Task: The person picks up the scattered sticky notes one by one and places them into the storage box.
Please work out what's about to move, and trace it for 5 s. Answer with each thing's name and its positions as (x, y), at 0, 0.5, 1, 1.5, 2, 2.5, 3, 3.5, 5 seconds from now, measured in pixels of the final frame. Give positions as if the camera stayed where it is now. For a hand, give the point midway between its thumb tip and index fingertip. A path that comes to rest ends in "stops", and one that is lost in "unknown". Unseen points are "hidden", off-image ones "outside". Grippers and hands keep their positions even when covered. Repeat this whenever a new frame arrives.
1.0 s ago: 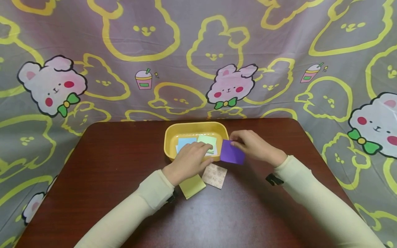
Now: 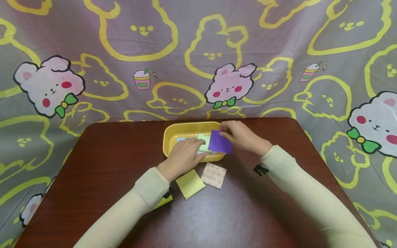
purple sticky note pad: (220, 142) (217, 139) (215, 141) (213, 145) stops
left hand: (205, 149) (204, 148) (202, 147) (200, 147) (200, 147) (198, 146) (194, 146) (192, 146) (189, 145)
right hand: (219, 134) (216, 132) (213, 134) (210, 137) (210, 140) (207, 141) (207, 140) (206, 141) (202, 145)

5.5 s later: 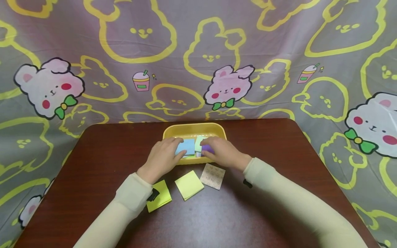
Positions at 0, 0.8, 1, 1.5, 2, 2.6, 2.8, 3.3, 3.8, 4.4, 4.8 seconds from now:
left hand: (184, 147) (178, 151) (177, 153) (172, 156) (163, 159) (162, 172) (163, 176) (162, 189) (161, 190) (162, 189) (158, 185)
right hand: (200, 149) (196, 157) (195, 160) (192, 165) (190, 168) (186, 178) (185, 181) stops

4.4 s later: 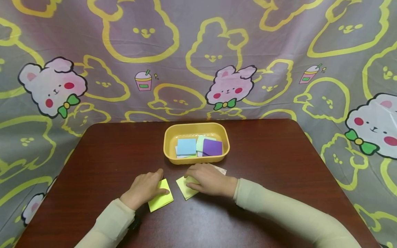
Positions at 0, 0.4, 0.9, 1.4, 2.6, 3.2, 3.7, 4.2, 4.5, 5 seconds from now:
bright yellow sticky note pad: (159, 195) (160, 193) (159, 189) (159, 185) (158, 178) (159, 174) (162, 169) (166, 164) (168, 161) (171, 155)
left hand: (164, 188) (160, 184) (161, 179) (161, 174) (160, 166) (162, 162) (165, 157) (167, 152) (169, 149) (172, 144)
right hand: (185, 182) (185, 181) (183, 179) (183, 178) (180, 176) (179, 172) (181, 169) (184, 165) (186, 162) (188, 159)

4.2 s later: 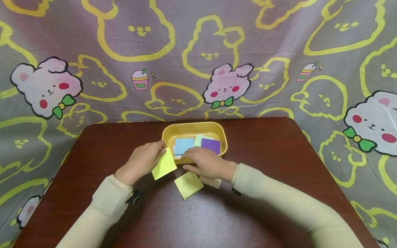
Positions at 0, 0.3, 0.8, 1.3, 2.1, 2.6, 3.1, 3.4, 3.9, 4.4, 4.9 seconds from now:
bright yellow sticky note pad: (163, 164) (165, 161) (168, 155) (171, 148) (176, 142) (178, 145) (179, 148) stops
left hand: (164, 152) (166, 149) (169, 144) (171, 137) (177, 133) (179, 136) (182, 141) (185, 144) stops
right hand: (181, 164) (183, 162) (185, 158) (189, 153) (193, 149) (194, 149) (194, 149) (195, 149) (195, 149) (196, 149) (197, 151)

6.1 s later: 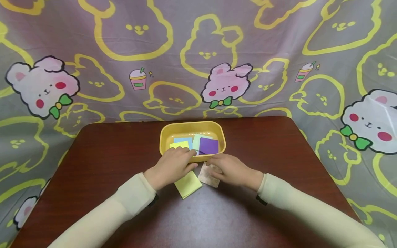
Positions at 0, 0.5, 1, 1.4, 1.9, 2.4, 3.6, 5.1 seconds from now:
beige patterned sticky note pad: (210, 175) (210, 175) (210, 175) (211, 174) (211, 175) (211, 175) (215, 176) (219, 165)
left hand: (195, 162) (199, 171) (199, 179) (198, 180) (197, 180) (196, 180) (201, 174) (208, 164)
right hand: (208, 169) (210, 173) (210, 178) (211, 178) (211, 179) (211, 178) (215, 169) (220, 158)

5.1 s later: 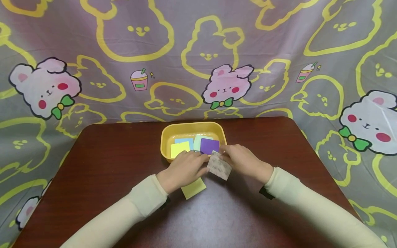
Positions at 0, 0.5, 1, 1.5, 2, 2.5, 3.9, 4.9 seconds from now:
beige patterned sticky note pad: (220, 166) (221, 162) (222, 158) (223, 154) (222, 152) (220, 149) (209, 142) (206, 141)
left hand: (209, 165) (208, 164) (209, 159) (209, 158) (208, 156) (207, 151) (199, 144) (195, 143)
right hand: (221, 158) (222, 154) (223, 150) (224, 145) (223, 144) (221, 140) (213, 134) (209, 133)

